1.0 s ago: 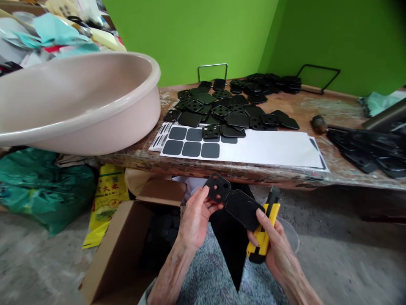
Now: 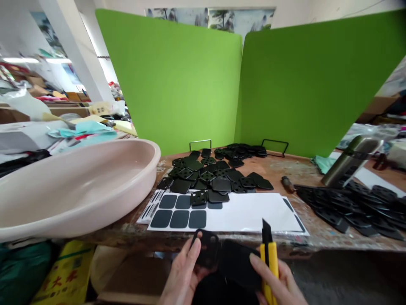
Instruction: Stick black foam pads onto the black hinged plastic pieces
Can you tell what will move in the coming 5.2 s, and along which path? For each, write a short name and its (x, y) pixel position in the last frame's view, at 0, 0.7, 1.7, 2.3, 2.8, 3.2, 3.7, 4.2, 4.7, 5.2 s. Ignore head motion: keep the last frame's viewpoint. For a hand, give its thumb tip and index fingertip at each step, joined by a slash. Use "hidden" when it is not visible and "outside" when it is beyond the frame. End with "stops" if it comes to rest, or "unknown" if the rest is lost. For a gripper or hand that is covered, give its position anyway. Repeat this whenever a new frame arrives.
yellow utility knife: (247, 213) (236, 159) (245, 288) outside outside outside outside outside outside outside
black hinged plastic piece: (227, 257) (210, 178) stops
black hinged plastic piece: hidden hidden (231, 249) (232, 280) (225, 289) (240, 300) (239, 300) (240, 294) (238, 296) (232, 295)
left hand: (201, 240)/(205, 235) (204, 185)/(204, 178) (229, 239)/(234, 231) (226, 278)/(232, 277) (223, 285)/(224, 271) (221, 296)/(227, 290) (219, 294)/(226, 289) (208, 287)/(219, 264) (205, 272)/(217, 261) (204, 264)/(215, 257)

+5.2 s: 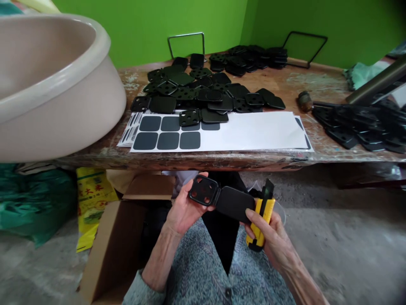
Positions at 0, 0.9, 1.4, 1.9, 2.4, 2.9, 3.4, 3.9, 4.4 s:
yellow utility knife: (261, 217) (224, 208) (229, 201) (235, 220) (242, 220) (231, 198) (245, 216) (241, 214) (239, 217)
black hinged plastic piece: (222, 198) (205, 198) (203, 204) (201, 210) (205, 200) (207, 211) (200, 194) (203, 196) (204, 198)
left hand: (194, 179)/(206, 173) (204, 196)/(211, 184) unknown
right hand: (249, 210)/(246, 211) (239, 210)/(220, 193) (239, 200)/(232, 195) (221, 220)/(221, 219) (224, 214)/(226, 208) (218, 196)/(226, 208) (232, 208)/(228, 204) (228, 207)/(228, 198) (224, 209)/(225, 205)

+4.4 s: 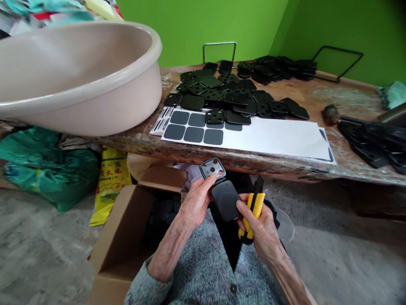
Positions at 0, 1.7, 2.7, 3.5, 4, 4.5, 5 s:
yellow utility knife: (252, 212) hidden (239, 97) (283, 153) (282, 170) (288, 150) (231, 121)
black hinged plastic piece: hidden hidden (218, 93) (234, 155) (234, 169) (235, 150) (227, 97)
left hand: (217, 173)/(225, 173) (211, 71)/(209, 73) (193, 64)/(196, 67) (218, 139)/(214, 147) (219, 157)/(215, 164) unknown

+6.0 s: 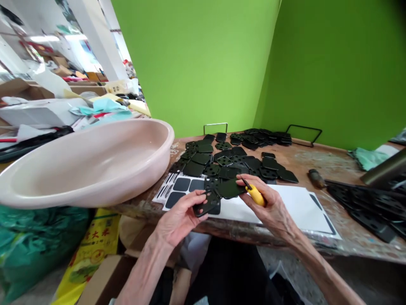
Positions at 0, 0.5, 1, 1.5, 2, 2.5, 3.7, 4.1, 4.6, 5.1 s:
yellow utility knife: (255, 194) (268, 260) (278, 274) (284, 289) (282, 298) (283, 297) (255, 177) (244, 171) (321, 190) (349, 219)
black hinged plastic piece: (219, 195) (222, 258) (230, 278) (234, 287) (231, 281) (228, 267) (231, 162) (233, 152) hidden hidden
left hand: (204, 198)/(204, 193) (194, 241)/(219, 247) (212, 256)/(222, 271) (214, 260)/(219, 275) (198, 243)/(221, 268) (208, 284)/(210, 238) (221, 182)/(219, 167) (219, 166)/(218, 158) (237, 178)/(238, 172) (236, 219)/(232, 198)
right hand: (243, 195)/(238, 181) (251, 256)/(251, 253) (257, 273)/(253, 266) (262, 283)/(259, 274) (260, 294)/(255, 283) (263, 284)/(263, 257) (246, 164)/(243, 167) (239, 176)/(240, 173) (312, 191)/(312, 193) (294, 216)/(290, 199)

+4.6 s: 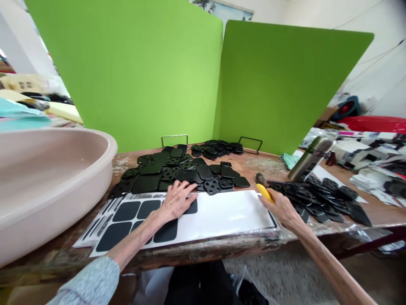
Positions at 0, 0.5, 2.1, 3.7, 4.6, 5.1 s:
yellow utility knife: (265, 192) (283, 212) stops
black hinged plastic piece: hidden hidden hidden (143, 214) outside outside
black foam pad: (191, 207) (191, 207) (193, 212) (228, 276) outside outside
white backing sheet with foam pads: (200, 217) (198, 220) (204, 223) (213, 227) stops
left hand: (196, 194)/(198, 186) (195, 242)/(191, 217) (180, 224)/(179, 210) (138, 186)/(160, 190) (146, 299)/(181, 293) (152, 303)/(187, 293)
right hand: (260, 195)/(260, 196) (249, 222)/(245, 206) (191, 206)/(187, 204) (240, 278)/(241, 278) outside outside

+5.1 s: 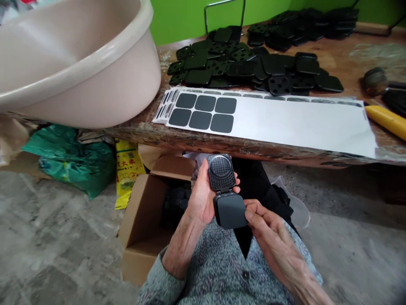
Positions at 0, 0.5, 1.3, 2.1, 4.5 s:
black hinged plastic piece: (223, 188) (224, 189) (223, 189) (222, 188) outside
black foam pad: (232, 211) (230, 211) (228, 209) (226, 208) (23, 177)
left hand: (207, 160)/(234, 163) (208, 162)/(233, 162) (209, 162)/(233, 166) (207, 162)/(232, 162) (8, 129)/(29, 103)
right hand: (250, 210)/(247, 222) (246, 209)/(243, 220) (243, 209)/(244, 221) (241, 209)/(241, 217) (249, 209)/(244, 202)

